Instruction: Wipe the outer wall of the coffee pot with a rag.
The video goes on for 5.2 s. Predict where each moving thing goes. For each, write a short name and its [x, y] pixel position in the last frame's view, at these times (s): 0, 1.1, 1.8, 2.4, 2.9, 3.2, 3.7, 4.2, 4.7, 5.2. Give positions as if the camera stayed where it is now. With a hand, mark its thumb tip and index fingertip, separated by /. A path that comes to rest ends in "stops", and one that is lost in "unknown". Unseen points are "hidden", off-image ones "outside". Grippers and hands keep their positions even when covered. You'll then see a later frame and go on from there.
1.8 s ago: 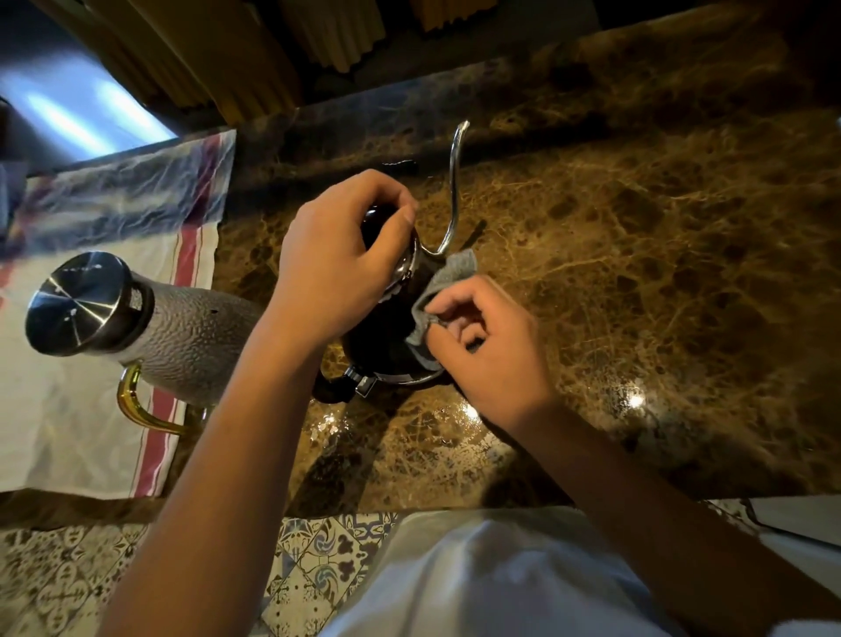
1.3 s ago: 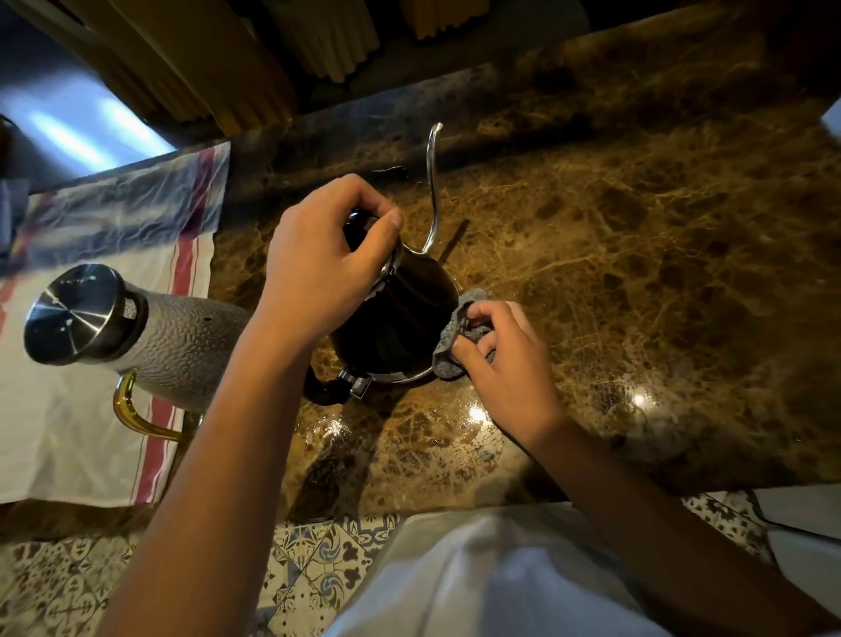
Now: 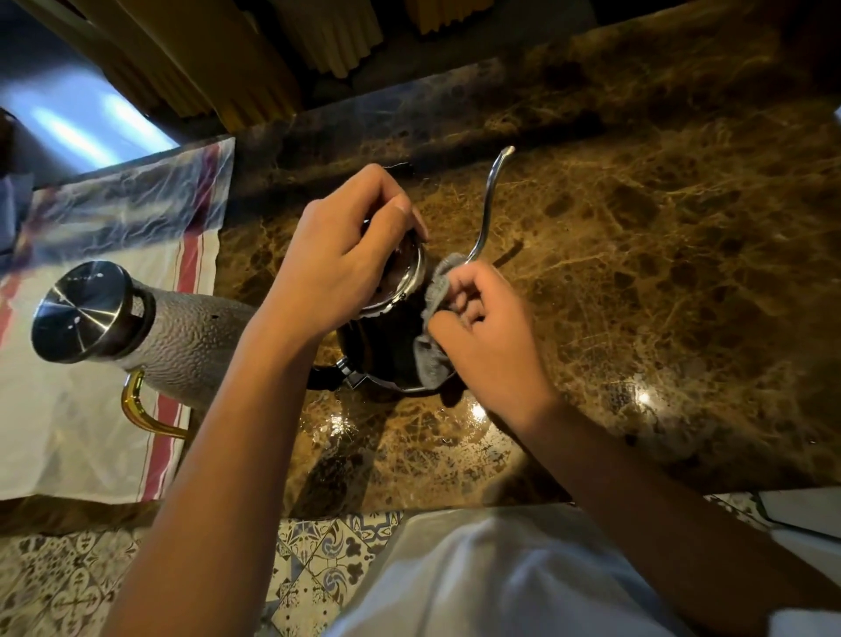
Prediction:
black gooseneck coffee pot: [392, 322] [410, 320] [413, 323] [416, 324] [411, 318] [406, 313] [413, 291] [431, 295] [431, 308] [434, 304]
small gray rag: [436, 322] [476, 351] [494, 319] [495, 309] [490, 285] [490, 299] [443, 388] [503, 346] [525, 331] [524, 240]
left hand: [405, 195]/[413, 215] [418, 211]/[401, 215] [397, 213]/[399, 212] [396, 209]/[398, 212] [425, 286]/[430, 225] [414, 245]/[412, 213] [406, 188]/[401, 182] [438, 216]/[438, 199] [435, 229]/[443, 187] [430, 224]/[415, 205]
right hand: [431, 317]/[441, 310] [480, 334]/[481, 327] [497, 322]/[485, 313] [495, 320]/[488, 321] [493, 297]/[482, 295] [486, 306]/[484, 308] [425, 375]/[429, 377] [506, 332]/[508, 332] [515, 309]/[514, 314] [550, 228]/[529, 215]

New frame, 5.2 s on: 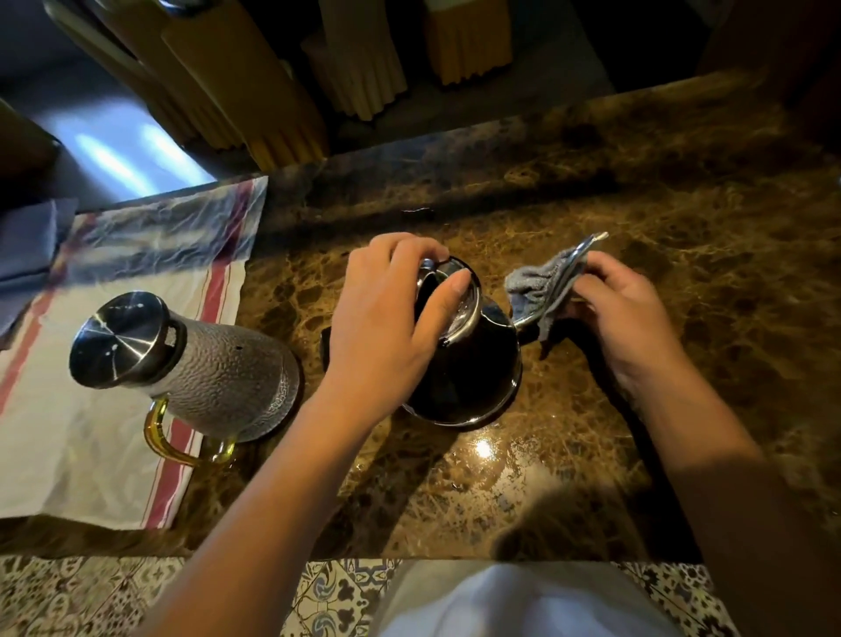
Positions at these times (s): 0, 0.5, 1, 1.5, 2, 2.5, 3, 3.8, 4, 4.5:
black gooseneck coffee pot: [455, 349] [429, 330] [426, 326] [424, 330] [414, 329] [422, 332] stops
small gray rag: [541, 289] [531, 342] [481, 407] [462, 420] [423, 340] [451, 394] [439, 375] [447, 413] [466, 409] [452, 378]
left hand: [455, 274]/[440, 254] [426, 252]/[433, 240] [420, 247]/[428, 240] [428, 251]/[428, 236] [423, 239]/[429, 234] [421, 242]/[426, 232] stops
right hand: [566, 279]/[547, 266] [544, 343]/[532, 329] [485, 405]/[469, 390] [465, 401]/[456, 398] [438, 344]/[435, 316] [470, 395]/[464, 379] [453, 383]/[445, 363] [465, 427]/[451, 398] [474, 412]/[469, 388] [461, 399]/[457, 378]

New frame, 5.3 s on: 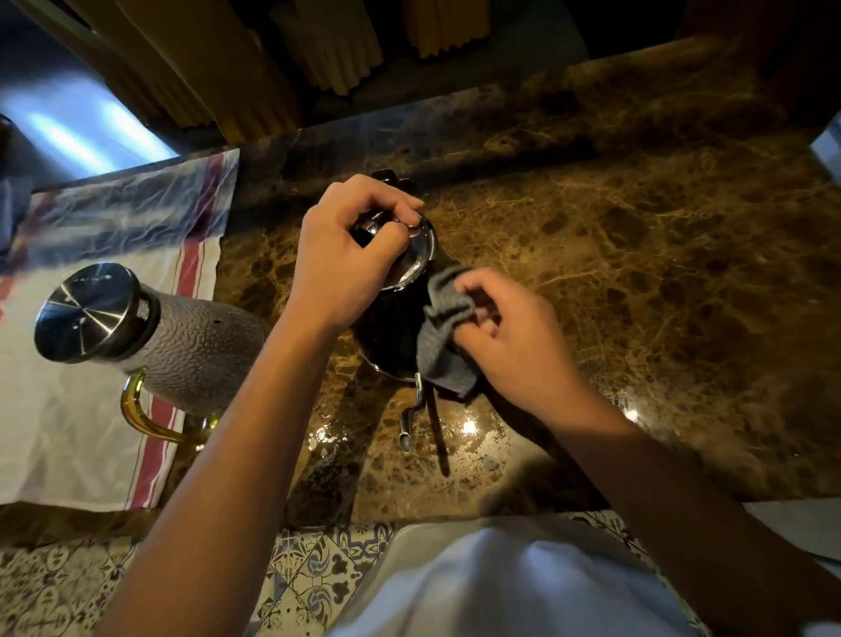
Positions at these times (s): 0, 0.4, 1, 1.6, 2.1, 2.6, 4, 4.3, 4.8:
black gooseneck coffee pot: [407, 305] [404, 303] [405, 303] [411, 306] [411, 303] [408, 305] [404, 324] stops
small gray rag: [444, 335] [452, 306] [449, 337] [477, 367] [479, 342] [456, 345] [472, 347] [448, 324] [478, 350]
left hand: [397, 224]/[409, 215] [396, 223]/[405, 213] [394, 221]/[402, 218] [395, 224]/[403, 217] [393, 222]/[404, 216] [395, 223]/[405, 215] [402, 249]/[409, 236] stops
right hand: [456, 323]/[448, 304] [457, 306]/[455, 271] [442, 306]/[448, 300] [470, 357]/[469, 348] [466, 353]/[473, 346] [449, 333]/[452, 325] [476, 313]/[480, 315] [451, 286]/[449, 270] [478, 328]/[479, 317]

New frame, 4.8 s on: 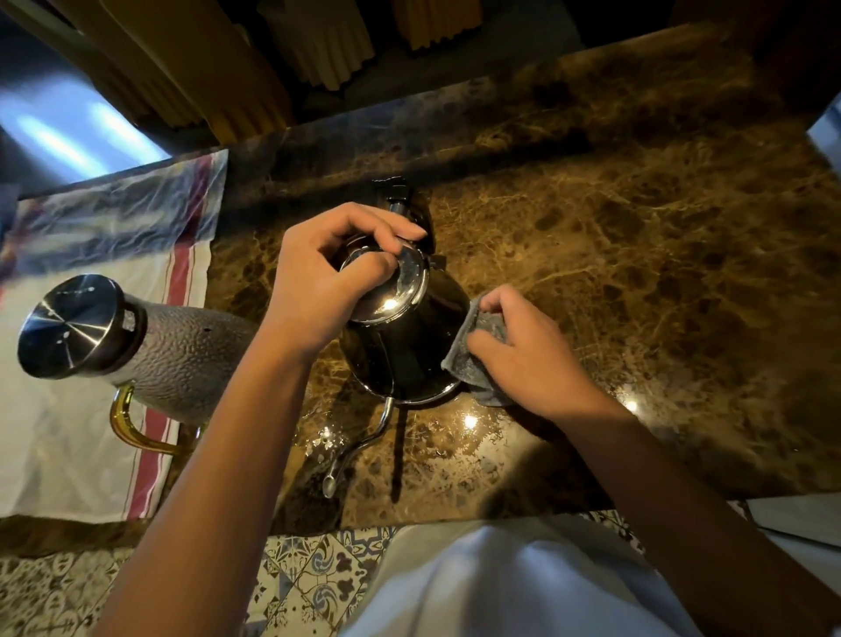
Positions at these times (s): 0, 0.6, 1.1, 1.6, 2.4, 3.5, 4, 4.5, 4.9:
black gooseneck coffee pot: [398, 328] [403, 328] [403, 319] [405, 327] [397, 351] [396, 349] [396, 342] stops
small gray rag: [473, 352] [483, 373] [459, 383] [459, 402] [473, 324] [429, 270] stops
left hand: [389, 252]/[399, 241] [380, 245]/[387, 240] [372, 231]/[378, 229] [375, 244]/[382, 236] [374, 275]/[394, 250] [388, 273]/[376, 234] [383, 271]/[371, 224] stops
right hand: [472, 329]/[473, 318] [484, 342]/[490, 339] [454, 352]/[466, 346] [456, 391]/[465, 384] [466, 312]/[465, 314] [418, 318]/[415, 272] [431, 288]/[427, 266] [424, 277]/[409, 291] [432, 264]/[411, 283]

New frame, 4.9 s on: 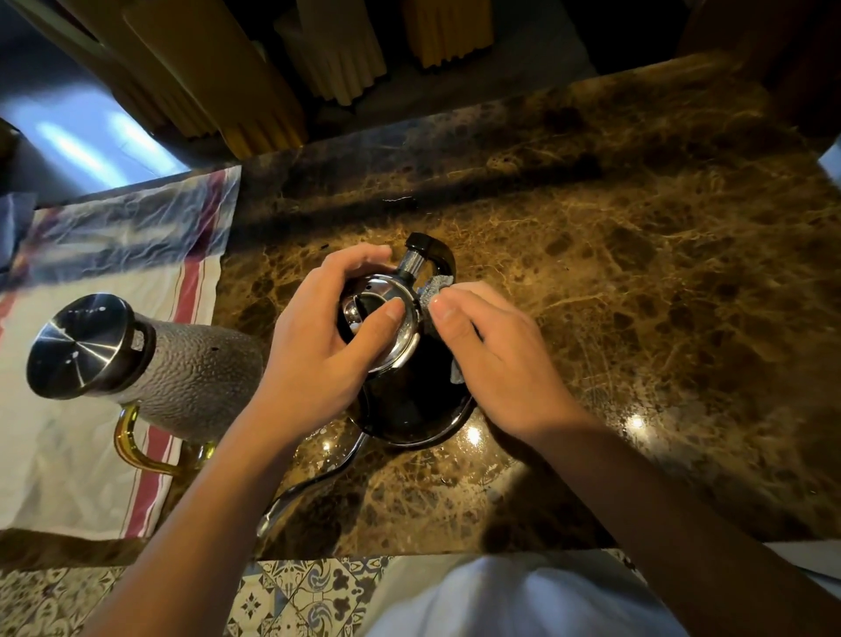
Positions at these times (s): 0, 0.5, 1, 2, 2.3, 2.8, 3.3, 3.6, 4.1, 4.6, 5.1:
black gooseneck coffee pot: [402, 372] [402, 371] [403, 368] [408, 347] [409, 349] [415, 350] [420, 368] [419, 370] [418, 368] [417, 371] [407, 340]
small gray rag: [438, 299] [462, 316] [450, 312] [467, 398] [454, 409] [482, 412] [505, 365] [504, 335] [511, 340] [520, 323] [523, 364]
left hand: [393, 302]/[384, 254] [393, 302]/[388, 260] [394, 299]/[372, 238] [388, 265]/[355, 235] [390, 263]/[356, 239] [406, 276]/[399, 244] [423, 321]/[437, 287] [423, 320]/[435, 288] [423, 325]/[430, 267] [401, 303]/[365, 332] [380, 280]/[358, 284]
right hand: [443, 296]/[421, 310] [463, 301]/[435, 327] [453, 310]/[434, 297] [464, 410]/[464, 410] [442, 424]/[447, 419] [470, 407]/[488, 405] [498, 340]/[496, 332] [500, 352]/[490, 347] [514, 309]/[504, 305] [453, 225]/[459, 275] [478, 257]/[485, 313]

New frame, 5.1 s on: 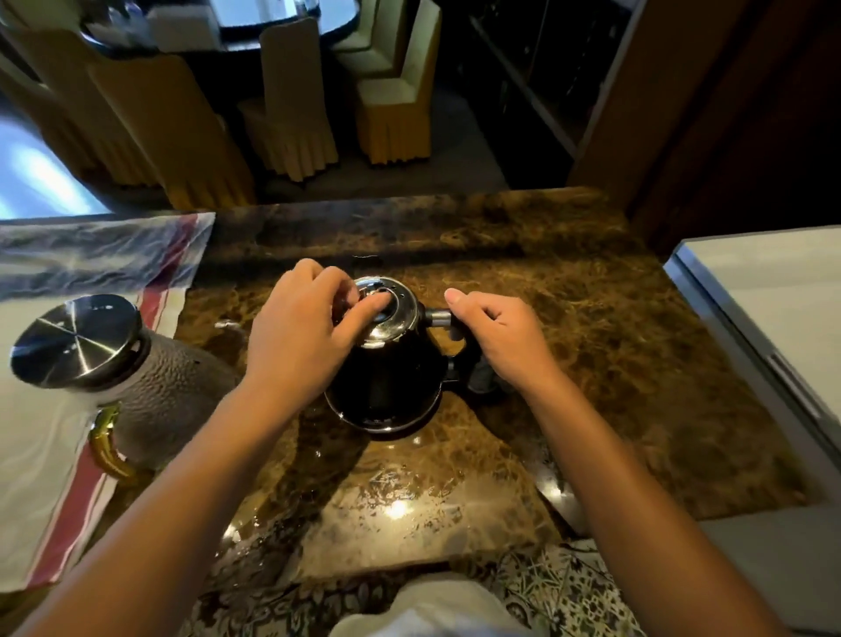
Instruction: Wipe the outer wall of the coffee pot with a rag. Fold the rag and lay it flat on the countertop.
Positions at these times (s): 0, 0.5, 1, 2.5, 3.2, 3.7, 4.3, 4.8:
black gooseneck coffee pot: [385, 360] [371, 371] [366, 379] [377, 366] stops
small gray rag: [482, 374] [452, 477] [378, 517] [380, 493] [609, 383] [682, 366] [600, 333] [589, 335]
left hand: [382, 298]/[356, 305] [335, 313]/[342, 286] [331, 293]/[352, 282] [385, 421]/[407, 401] [546, 345]/[539, 342] [618, 357]/[622, 361] [559, 288]/[555, 286] [568, 341]/[535, 312]
right hand: [451, 291]/[453, 336] [420, 374]/[403, 388] [357, 401]/[340, 423] [382, 449]/[375, 347] [644, 363]/[664, 352] [767, 353]/[757, 345] [630, 281]/[629, 283] [609, 331]/[603, 302]

